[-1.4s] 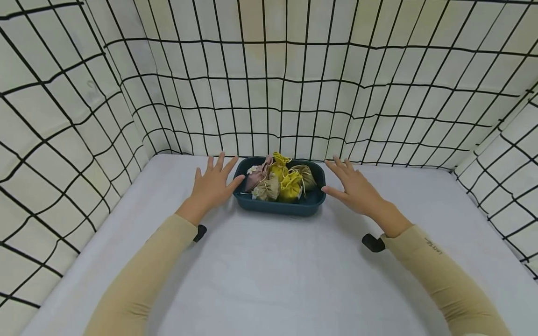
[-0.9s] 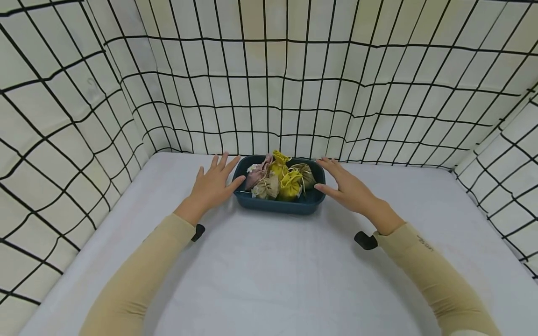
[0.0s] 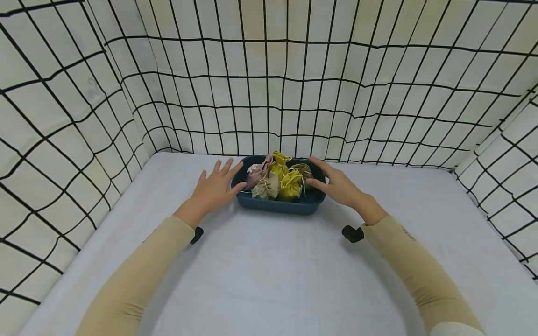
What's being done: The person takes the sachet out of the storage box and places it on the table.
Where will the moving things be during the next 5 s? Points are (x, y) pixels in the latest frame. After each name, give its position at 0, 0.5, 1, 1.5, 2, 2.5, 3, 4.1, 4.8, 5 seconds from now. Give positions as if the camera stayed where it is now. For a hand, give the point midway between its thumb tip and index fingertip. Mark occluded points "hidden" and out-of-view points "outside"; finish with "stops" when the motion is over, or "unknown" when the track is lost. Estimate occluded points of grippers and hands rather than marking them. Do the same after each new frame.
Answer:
right hand: (297, 169) (297, 166) (293, 167) (290, 170) (290, 171) (291, 172) (291, 174) (287, 176) (291, 166) (292, 165)

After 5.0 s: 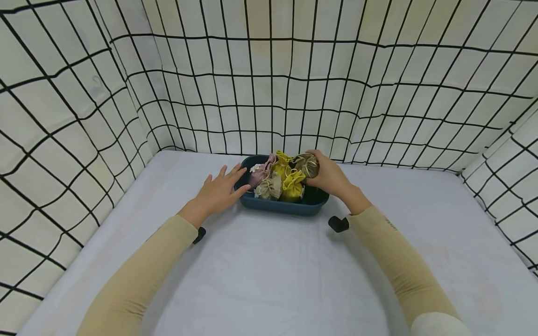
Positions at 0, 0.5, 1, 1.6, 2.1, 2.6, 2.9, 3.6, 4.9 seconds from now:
khaki drawstring sachet: (308, 167) (311, 165) (313, 165) (314, 163) (315, 162) (319, 163) (321, 163) (331, 166) (359, 167)
right hand: (295, 166) (299, 165) (300, 166) (304, 165) (307, 161) (312, 162) (313, 164) (323, 170) (350, 170)

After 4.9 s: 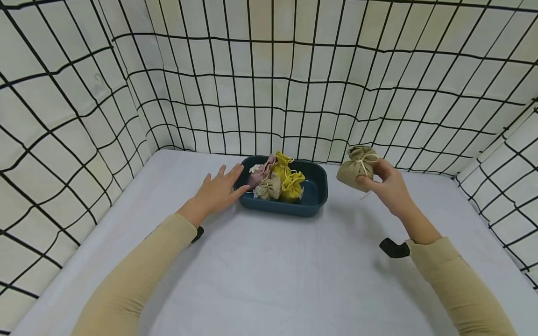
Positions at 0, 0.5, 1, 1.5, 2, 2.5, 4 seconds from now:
khaki drawstring sachet: (357, 169) (371, 164) (386, 163) (391, 167) (397, 172) (395, 179) (402, 180)
right hand: (348, 171) (361, 165) (376, 163) (381, 166) (387, 171) (385, 178) (391, 178)

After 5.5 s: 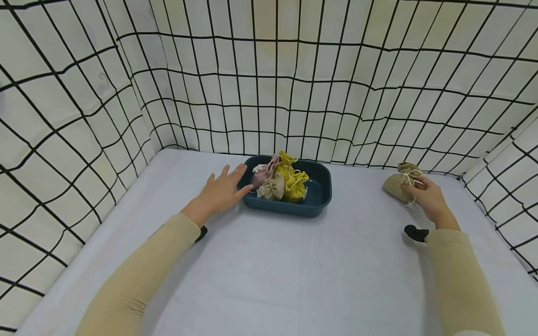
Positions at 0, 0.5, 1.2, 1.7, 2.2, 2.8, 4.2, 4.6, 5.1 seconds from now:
right hand: (395, 179) (393, 180) (397, 187) (405, 190) (406, 188) (406, 183) (392, 172) (376, 173) (356, 175)

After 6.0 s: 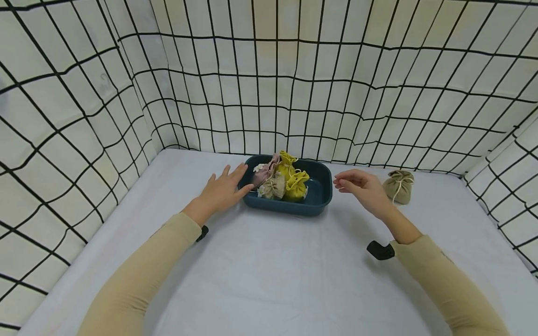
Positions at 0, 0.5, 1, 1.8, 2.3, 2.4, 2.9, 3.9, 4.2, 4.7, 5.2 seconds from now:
right hand: (326, 180) (315, 180) (306, 179) (297, 180) (293, 181) (292, 182) stops

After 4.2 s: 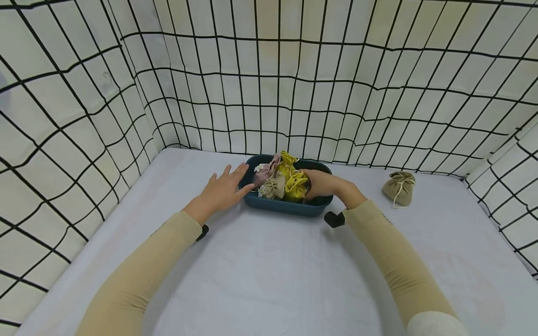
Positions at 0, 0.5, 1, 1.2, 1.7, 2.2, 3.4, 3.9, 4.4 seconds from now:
yellow sachet with white flower: (295, 187) (294, 185) (293, 183) (294, 182) (294, 182) (301, 183) (318, 168) (326, 168) (332, 169)
right hand: (288, 184) (287, 184) (289, 182) (290, 181) (288, 180) (291, 180) (311, 167) (319, 166) (325, 169)

